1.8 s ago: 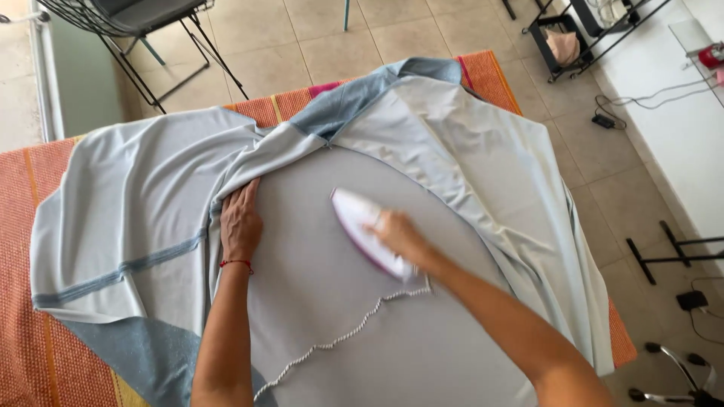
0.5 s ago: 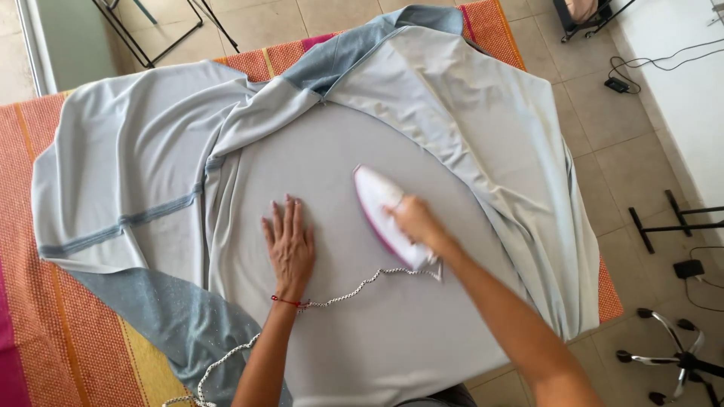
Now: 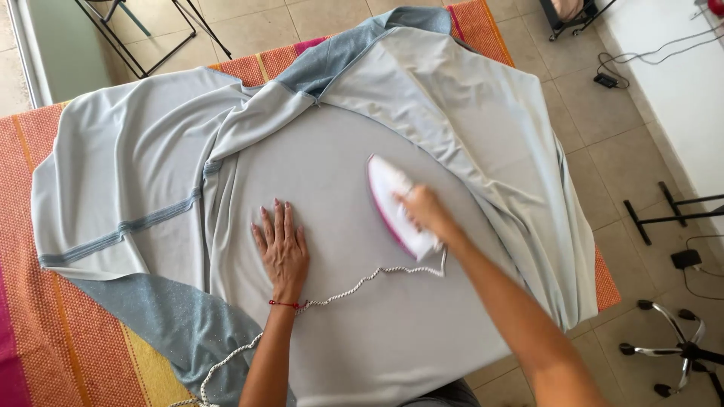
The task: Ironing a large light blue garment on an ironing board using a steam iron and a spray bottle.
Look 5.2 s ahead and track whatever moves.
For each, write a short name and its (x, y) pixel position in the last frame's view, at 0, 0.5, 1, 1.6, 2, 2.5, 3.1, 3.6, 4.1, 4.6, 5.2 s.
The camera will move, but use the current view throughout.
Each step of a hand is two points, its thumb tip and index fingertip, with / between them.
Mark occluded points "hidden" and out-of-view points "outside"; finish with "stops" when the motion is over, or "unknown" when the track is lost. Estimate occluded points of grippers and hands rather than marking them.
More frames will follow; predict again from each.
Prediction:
light blue garment: (334, 209) (334, 209) (334, 209) (334, 209) (334, 209) (334, 209) (334, 209) (334, 209) (335, 240) (345, 213) (353, 240)
white and pink steam iron: (402, 208) (423, 217) (441, 241) (434, 252) (337, 331) (39, 352) (39, 373) (28, 380) stops
left hand: (301, 227)/(287, 206) (298, 227)/(286, 204) (283, 351)/(286, 329) (269, 390)/(261, 369) (182, 397)/(174, 380) outside outside (128, 323)/(88, 303) (113, 243)/(98, 262) (38, 165)/(44, 156) unknown
right hand: (396, 195)/(405, 208) (414, 204)/(424, 220) (436, 231)/(444, 250) (425, 250)/(439, 263) (312, 353)/(329, 362) outside outside outside outside/(382, 398) (603, 360)/(592, 331) unknown

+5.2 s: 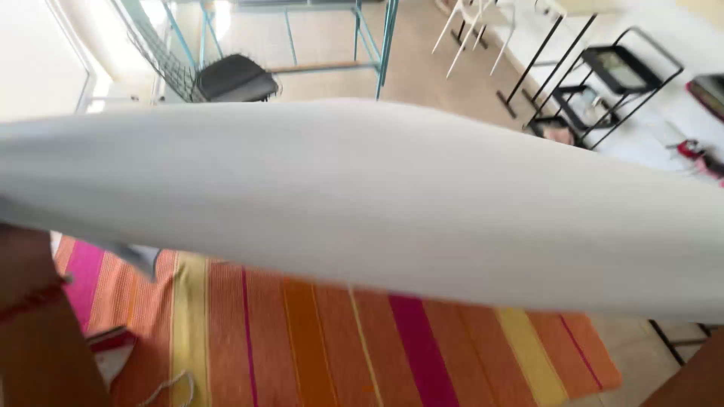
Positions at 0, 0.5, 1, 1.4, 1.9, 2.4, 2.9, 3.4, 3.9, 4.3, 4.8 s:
light blue garment: (380, 271) (385, 285) (372, 304) (367, 300) (375, 274) (388, 251) (387, 249) (373, 258) (369, 286) (362, 307) (359, 306)

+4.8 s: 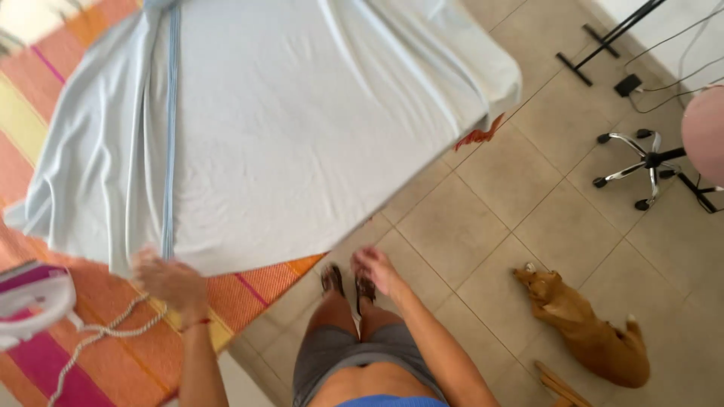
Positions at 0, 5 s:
right hand: (356, 254)/(357, 252) (270, 154)/(290, 177)

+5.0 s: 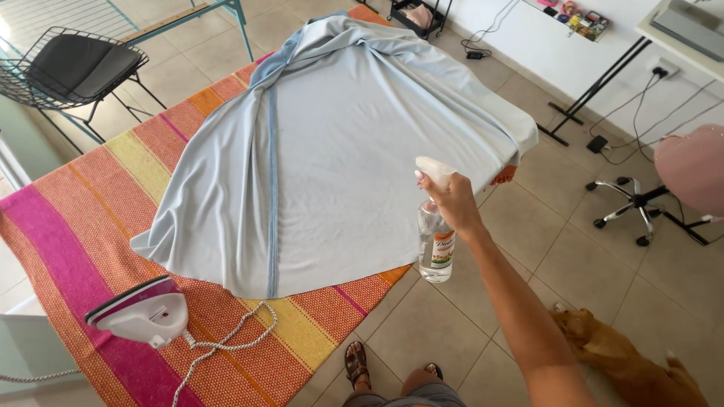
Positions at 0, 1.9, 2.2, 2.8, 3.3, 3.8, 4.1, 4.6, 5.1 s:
white and pink steam iron: (141, 313) (141, 313) (141, 313) (141, 313) (231, 235) (418, 168) (423, 137) (427, 155) (430, 164)
right hand: (414, 176)/(421, 197) (679, 384)/(665, 359) unknown

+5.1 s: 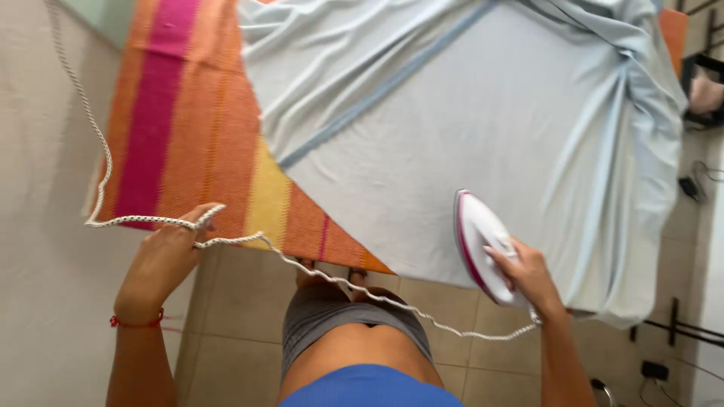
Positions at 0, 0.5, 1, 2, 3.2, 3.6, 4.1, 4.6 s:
light blue garment: (481, 136) (481, 136) (481, 136) (464, 134) (454, 130) (454, 120) (444, 114) (443, 114)
white and pink steam iron: (489, 249) (434, 254) (410, 259) (419, 214) (385, 201) (366, 189) (355, 157) (324, 171)
left hand: (196, 239)/(219, 208) (278, 182)/(264, 173) (297, 161)/(271, 154) (285, 152)/(274, 143) (286, 153)/(274, 142) (284, 149)/(268, 137) (276, 145)/(263, 129) (274, 144)/(264, 129)
right hand: (488, 251)/(498, 264) (420, 259)/(435, 262) (403, 265)/(418, 264) (411, 218)/(426, 226) (381, 204)/(395, 204) (366, 189)/(382, 194) (356, 164)/(372, 173) (326, 179)/(346, 191)

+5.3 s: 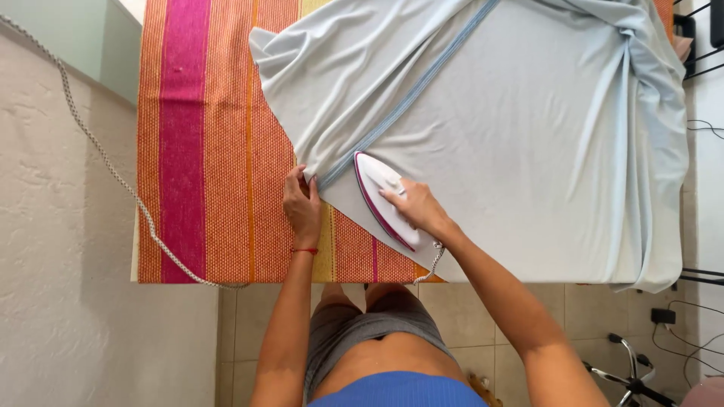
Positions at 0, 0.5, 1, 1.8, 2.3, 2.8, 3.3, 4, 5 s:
light blue garment: (486, 136) (487, 135) (479, 138) (475, 141) (460, 148) (489, 141) (466, 128) stops
white and pink steam iron: (387, 201) (375, 230) (393, 214) (510, 236) (528, 241) (478, 247) (464, 235) (494, 209) (504, 200)
left hand: (314, 180)/(303, 166) (314, 181)/(304, 168) (315, 180)/(305, 167) (329, 196)/(304, 189) (426, 263)/(412, 254) (413, 227)/(413, 230) (395, 185)/(394, 161) (390, 189)/(389, 163) (327, 189)/(304, 175)
right hand: (378, 200)/(392, 205) (365, 221)/(381, 228) (381, 209)/(397, 215) (504, 235)/(515, 246) (526, 231)/(531, 240) (478, 250)/(485, 247) (465, 231)/(471, 230) (494, 199)/(491, 214) (517, 189)/(502, 200)

